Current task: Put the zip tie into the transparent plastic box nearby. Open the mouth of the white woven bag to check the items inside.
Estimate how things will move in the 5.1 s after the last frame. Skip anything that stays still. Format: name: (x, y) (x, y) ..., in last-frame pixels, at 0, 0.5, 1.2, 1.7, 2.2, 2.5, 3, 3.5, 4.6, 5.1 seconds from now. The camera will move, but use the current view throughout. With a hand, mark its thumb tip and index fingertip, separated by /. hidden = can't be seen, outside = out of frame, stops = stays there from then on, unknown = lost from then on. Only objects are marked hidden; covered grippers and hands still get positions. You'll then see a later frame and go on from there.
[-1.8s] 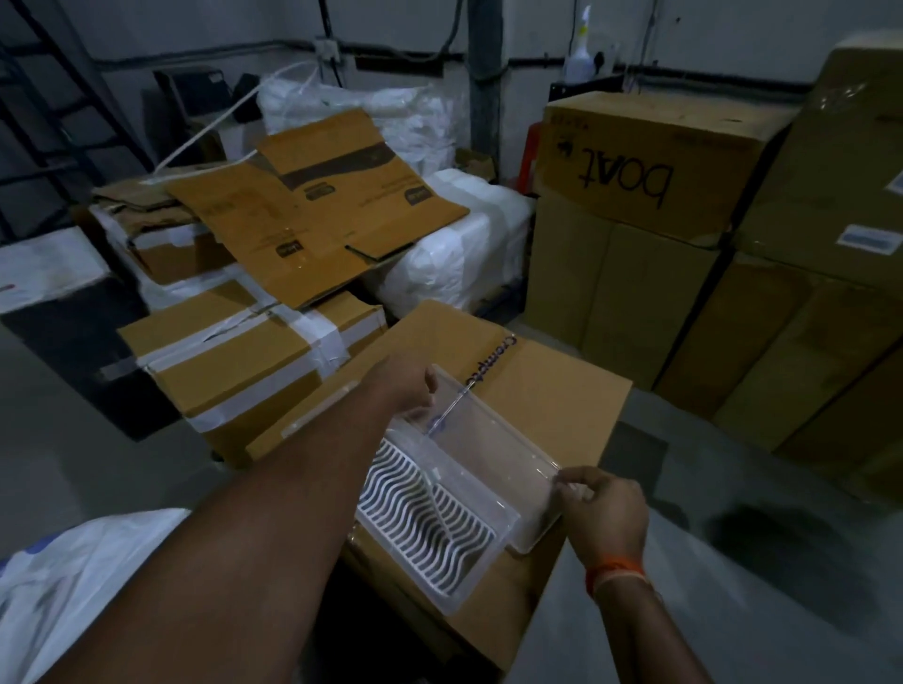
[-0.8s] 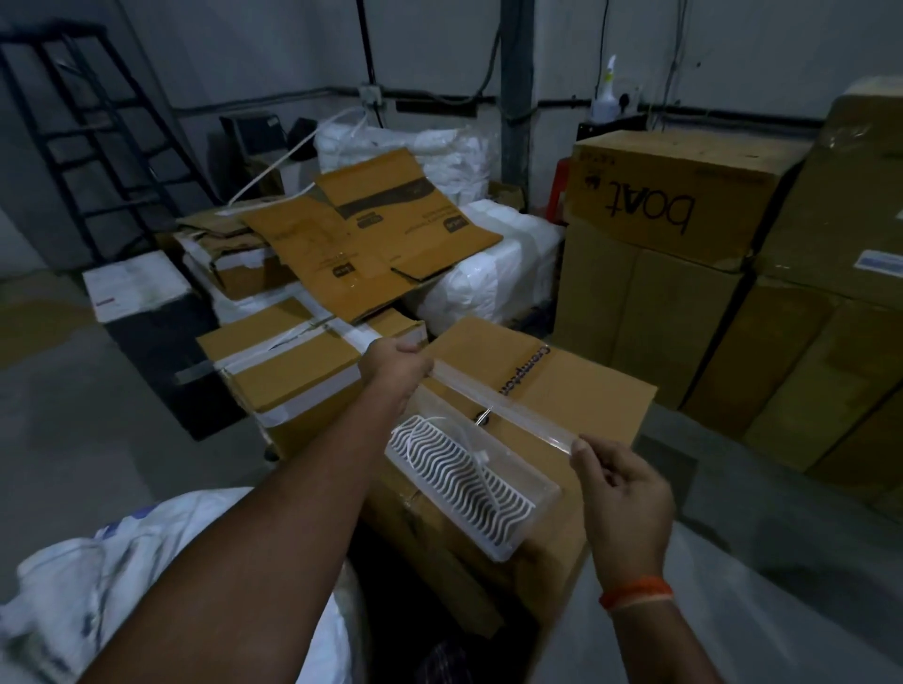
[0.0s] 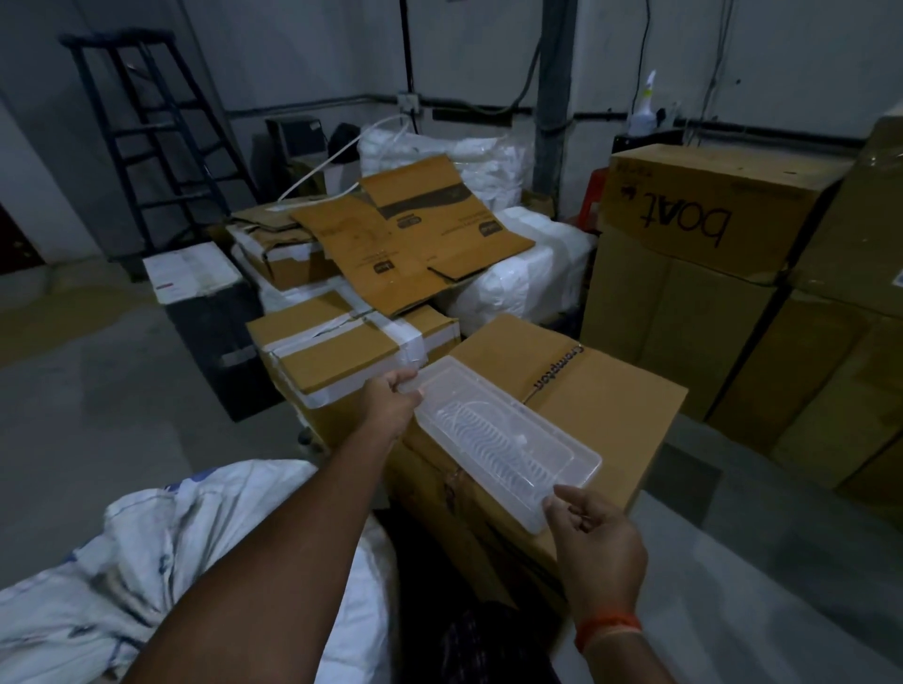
transparent plastic box lid: (497, 439) (498, 445) (497, 449) (497, 450) (499, 454) (487, 451) (488, 446) (489, 436) (499, 405) (499, 405)
white woven bag: (198, 578) (198, 578) (198, 578) (198, 578) (198, 578) (198, 578) (198, 578) (198, 578) (221, 649) (237, 647)
left hand: (420, 387)/(412, 373) (424, 397)/(419, 382) (423, 394)/(423, 384) (424, 378)/(429, 374) (425, 372)/(432, 369) (427, 411)/(425, 402) (458, 436)/(452, 428) (405, 456)/(398, 444) (70, 650)/(59, 627) (50, 674)/(23, 670)
right hand: (553, 495)/(557, 486) (546, 499)/(552, 487) (545, 506)/(556, 487) (589, 458)/(584, 449) (595, 452)/(596, 442) (523, 413)/(516, 406) (521, 423)/(510, 414) (491, 426)/(484, 413) (138, 610)/(114, 604) (85, 649)/(67, 618)

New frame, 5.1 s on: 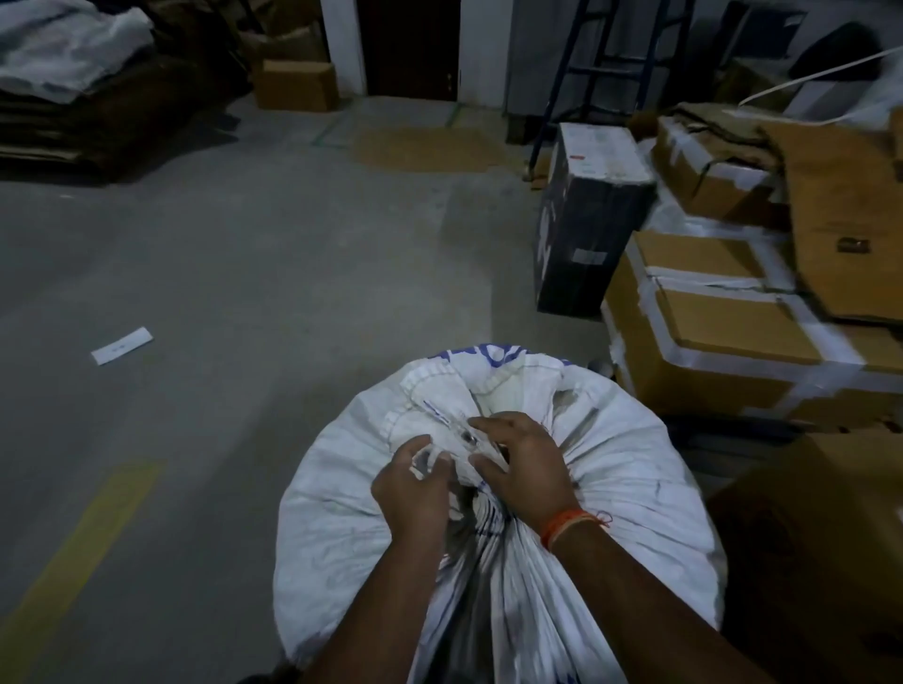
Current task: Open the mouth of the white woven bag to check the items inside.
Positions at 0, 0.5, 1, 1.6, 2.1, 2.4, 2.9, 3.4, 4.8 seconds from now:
white woven bag: (494, 508) (494, 523) (512, 626) (528, 680) (532, 647) (539, 664) outside (525, 662) outside
left hand: (446, 451)/(435, 435) (446, 462)/(441, 431) (421, 587)/(437, 549) (391, 531)/(379, 526) (459, 518)/(467, 486) (507, 540)/(514, 505) (544, 579)/(549, 533) (512, 564)/(518, 518) outside/(376, 632)
right hand: (476, 456)/(473, 420) (526, 460)/(523, 435) (585, 606)/(583, 620) outside outside outside (727, 481)/(729, 443) (633, 547)/(621, 491) outside/(655, 669)

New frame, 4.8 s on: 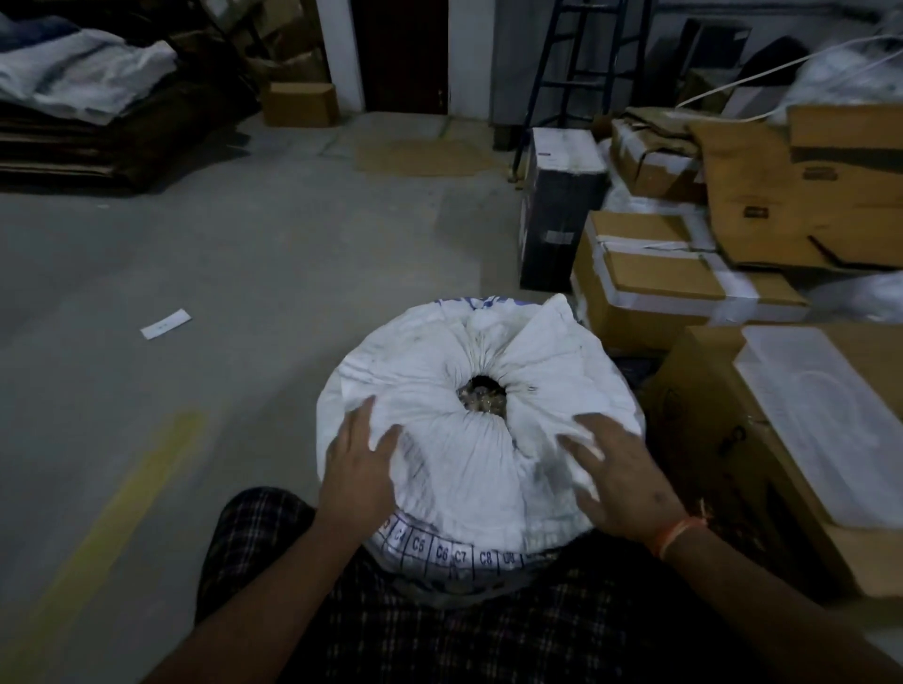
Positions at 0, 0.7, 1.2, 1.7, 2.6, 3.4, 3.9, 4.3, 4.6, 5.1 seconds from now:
white woven bag: (480, 430) (480, 429) (481, 426) (479, 435) (482, 412) (486, 400) (481, 401) (480, 420) (481, 419) (481, 436)
left hand: (376, 487)/(394, 433) (454, 486)/(466, 416) (451, 462)/(468, 458) (429, 513)/(454, 490) (443, 384)/(443, 357) (387, 352)/(388, 326) (438, 432)/(438, 417) (445, 513)/(462, 427) (461, 479)/(459, 435) (449, 572)/(448, 557)
right hand: (575, 491)/(564, 438) (531, 496)/(512, 447) (528, 503)/(512, 486) (544, 519)/(523, 501) (541, 383)/(535, 355) (620, 363)/(596, 338) (521, 469)/(517, 434) (518, 522)/(491, 440) (510, 497)/(493, 436) (508, 541)/(479, 512)

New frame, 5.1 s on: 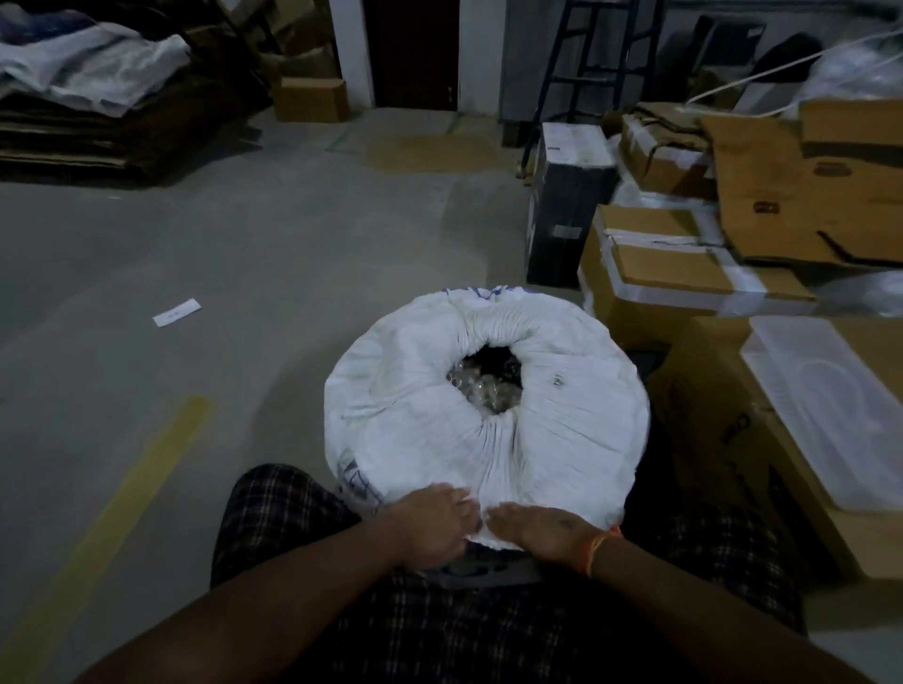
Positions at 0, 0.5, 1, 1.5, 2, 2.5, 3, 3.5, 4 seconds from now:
white woven bag: (487, 419) (486, 428) (486, 408) (489, 410) (486, 409) (487, 415) (491, 388) stops
left hand: (454, 549)/(452, 536) (476, 583)/(479, 536) (414, 368)/(418, 353) (425, 378)/(426, 363) (421, 390)/(408, 378) (401, 383)/(377, 352) (425, 328)/(424, 326) (413, 312)/(417, 293) (416, 321)/(419, 310)
right hand: (512, 522)/(484, 494) (521, 575)/(500, 524) (570, 394)/(563, 380) (571, 380)/(567, 364) (585, 392)/(585, 373) (625, 401)/(608, 371) (560, 321)/(552, 317) (585, 307)/(565, 292) (573, 316)/(551, 304)

